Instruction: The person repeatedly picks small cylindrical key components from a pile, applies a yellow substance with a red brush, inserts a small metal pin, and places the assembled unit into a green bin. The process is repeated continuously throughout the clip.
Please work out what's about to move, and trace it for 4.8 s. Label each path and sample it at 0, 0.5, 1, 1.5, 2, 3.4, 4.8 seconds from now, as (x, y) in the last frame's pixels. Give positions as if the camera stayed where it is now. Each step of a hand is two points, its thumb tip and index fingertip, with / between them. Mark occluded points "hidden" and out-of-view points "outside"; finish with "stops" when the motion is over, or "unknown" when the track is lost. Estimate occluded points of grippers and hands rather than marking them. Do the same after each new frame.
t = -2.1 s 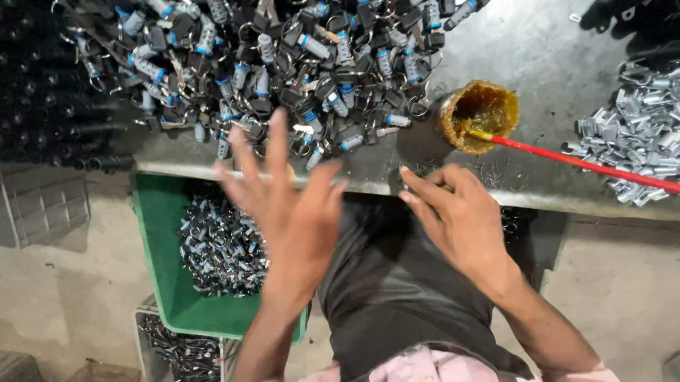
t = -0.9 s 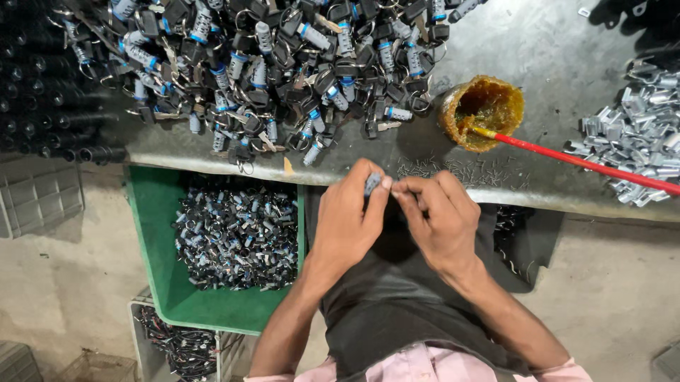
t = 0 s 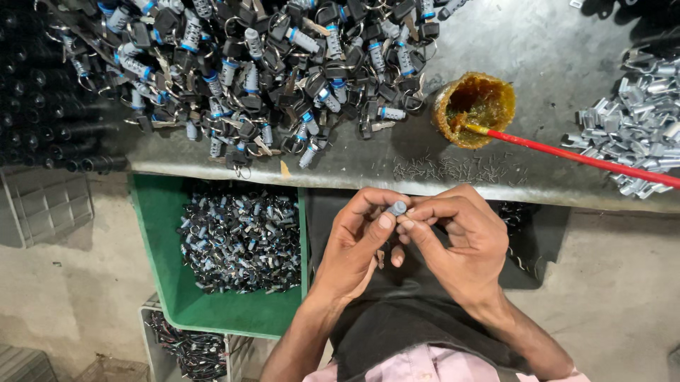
red brush: (574, 157) (592, 157) (598, 171) (495, 172) (495, 172) (495, 172) (549, 182)
grey lock cylinder with key: (397, 209) (418, 197) (438, 151) hidden hidden hidden hidden
grey lock cylinder with key: (308, 156) (308, 156) (308, 156) (308, 156) (337, 154) (413, 226) (439, 175)
left hand: (388, 218)/(400, 206) (405, 216)/(402, 195) (416, 166)/(425, 158) (310, 244)/(308, 232) (336, 171)/(320, 160) (394, 236)/(406, 215) (414, 183)/(428, 173)
right hand: (411, 222)/(418, 213) (557, 155)/(579, 133) (639, 177)/(630, 178) (454, 211)/(454, 182) (380, 203)/(375, 169) (449, 236)/(490, 200) (566, 194)/(576, 192)

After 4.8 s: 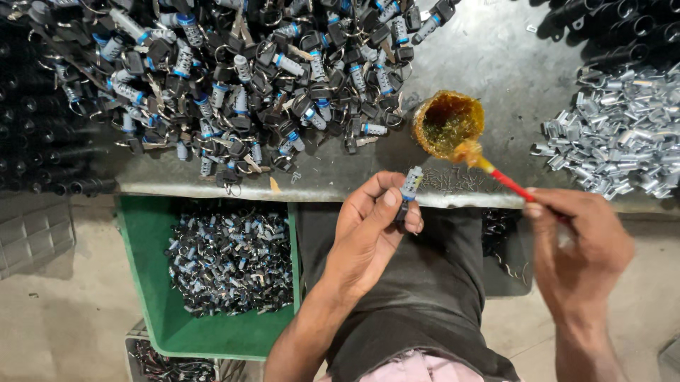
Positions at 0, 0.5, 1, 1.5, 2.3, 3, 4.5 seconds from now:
red brush: (515, 188) (570, 74) (570, 74) (570, 74) (570, 74) (567, 169) (554, 163)
grey lock cylinder with key: (411, 186) (309, 254) hidden hidden hidden hidden hidden
grey lock cylinder with key: (373, 129) (373, 129) (350, 171) (329, 210) (381, 222) (415, 171) hidden
grey lock cylinder with key: (295, 141) (295, 141) (295, 141) (295, 141) (295, 141) (295, 141) (282, 219)
left hand: (392, 194)/(405, 184) (297, 264)/(299, 242) (370, 142)/(373, 127) (332, 220)/(331, 202) (373, 233)/(377, 214) (396, 179)/(409, 174) (285, 217)/(288, 207)
right hand: (534, 198)/(542, 195) (485, 230)/(460, 210) (374, 199)/(379, 167) (383, 223)/(379, 210) (515, 144)/(539, 103) (583, 178)/(583, 171) (370, 211)/(367, 196)

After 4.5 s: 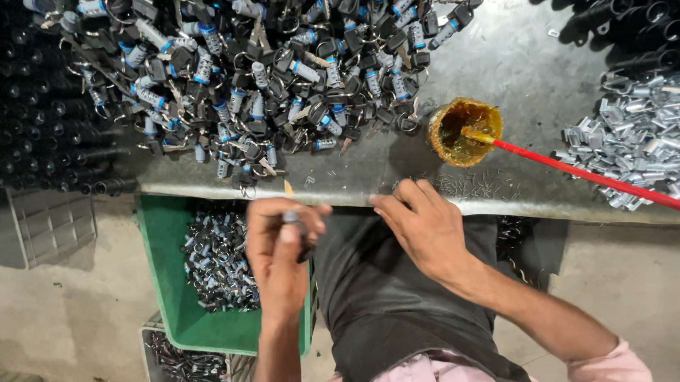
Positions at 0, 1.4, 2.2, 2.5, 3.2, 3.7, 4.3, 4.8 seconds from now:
red brush: (574, 171) (574, 171) (574, 171) (574, 171) (585, 161) (557, 185) (531, 200) (531, 200)
grey lock cylinder with key: (292, 222) hidden (401, 232) (407, 248) (437, 167) (387, 227) hidden hidden
grey lock cylinder with key: (325, 143) (325, 143) (325, 143) (325, 143) (325, 143) (325, 143) (331, 153) (335, 161)
left hand: (295, 220)/(299, 210) (365, 229)/(376, 242) (394, 243)/(402, 226) (399, 252)/(414, 242) (418, 178)/(429, 170) (374, 227)/(389, 201) (313, 155)/(320, 139) (320, 170)/(324, 153)
right hand: (378, 215)/(376, 200) (415, 238)/(424, 237) (407, 247)/(416, 240) (417, 261)/(440, 238) (605, 164)/(610, 158) (499, 189)/(502, 172) (356, 217)/(347, 187) (354, 212)/(340, 188)

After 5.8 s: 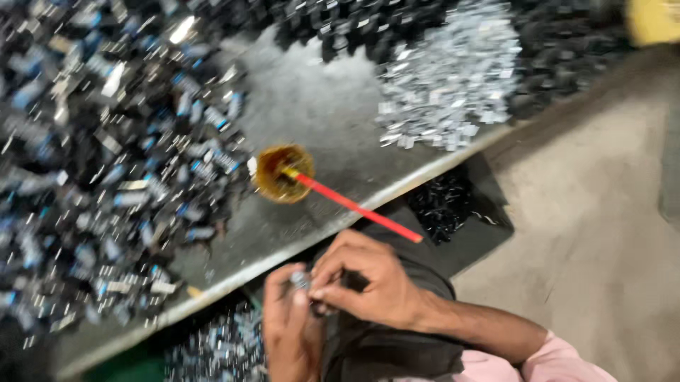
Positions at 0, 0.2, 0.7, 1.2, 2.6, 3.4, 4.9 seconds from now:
red brush: (353, 206) (353, 206) (353, 206) (402, 152) (393, 145) (393, 145) (430, 166)
grey lock cylinder with key: (301, 280) (305, 275) (321, 282) (292, 214) hidden hidden hidden
grey lock cylinder with key: (212, 200) (212, 200) (212, 200) (212, 200) (224, 212) (301, 263) (286, 249)
left hand: (299, 295)/(298, 274) (307, 277)/(310, 258) (328, 283)/(339, 262) (294, 219)/(301, 209) (213, 231)/(207, 213) (299, 277)/(280, 269) (285, 270)/(271, 273)
right hand: (320, 291)/(319, 281) (324, 282)/(329, 272) (357, 280)/(364, 232) (412, 147)/(414, 138) (281, 259)/(254, 241) (317, 271)/(319, 261) (400, 148)/(406, 144)

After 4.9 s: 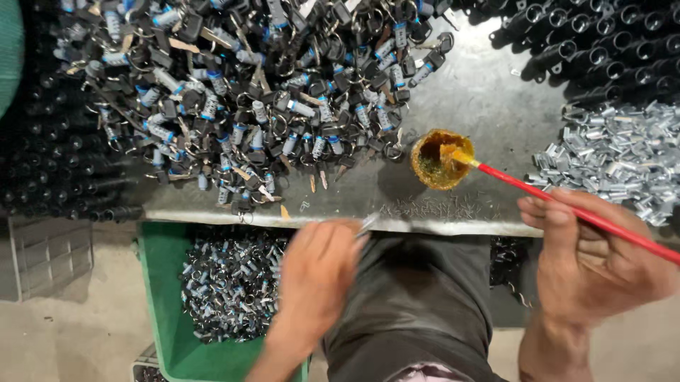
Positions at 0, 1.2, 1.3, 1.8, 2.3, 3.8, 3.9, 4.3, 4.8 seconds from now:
red brush: (568, 208) (549, 116) stops
grey lock cylinder with key: hidden (319, 219) (333, 219) (350, 236) (359, 220) hidden hidden (409, 251) (419, 265)
left hand: (363, 242)/(353, 238) (312, 217)/(327, 212) (332, 225)/(344, 217) (367, 239)/(371, 238) (370, 223)/(369, 231) unknown
right hand: (549, 181)/(550, 181) (386, 239)/(370, 221) (377, 236)/(372, 216) (381, 246)/(384, 237) (382, 237)/(382, 228) (411, 217)/(416, 216) (412, 227)/(418, 225) (426, 271)/(438, 270) (433, 278)/(446, 274)

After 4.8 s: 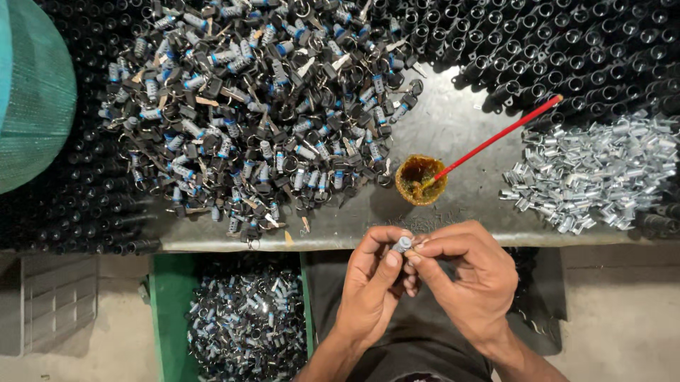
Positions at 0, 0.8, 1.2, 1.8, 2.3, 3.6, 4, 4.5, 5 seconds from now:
red brush: (492, 141) (496, 178) (515, 195) (470, 188) stops
grey lock cylinder with key: (402, 245) (394, 241) (387, 208) hidden hidden hidden hidden hidden hidden
grey lock cylinder with key: hidden hidden hidden hidden (278, 228) (314, 233) (308, 243) (357, 257) (380, 266)
left hand: (395, 253)/(402, 240) (384, 247)/(386, 237) (375, 222)/(384, 217) (335, 210)/(320, 200) (278, 229)/(283, 220) (314, 237)/(323, 227) (308, 249)/(311, 237) (353, 265)/(357, 252) (370, 267)/(383, 258)
right hand: (415, 255)/(425, 247) (485, 182)/(493, 167) (525, 197)/(521, 198) (412, 247)/(410, 229) (355, 255)/(349, 223) (398, 252)/(391, 231) (351, 255)/(352, 219) (376, 266)/(377, 258) (394, 274)/(403, 248)

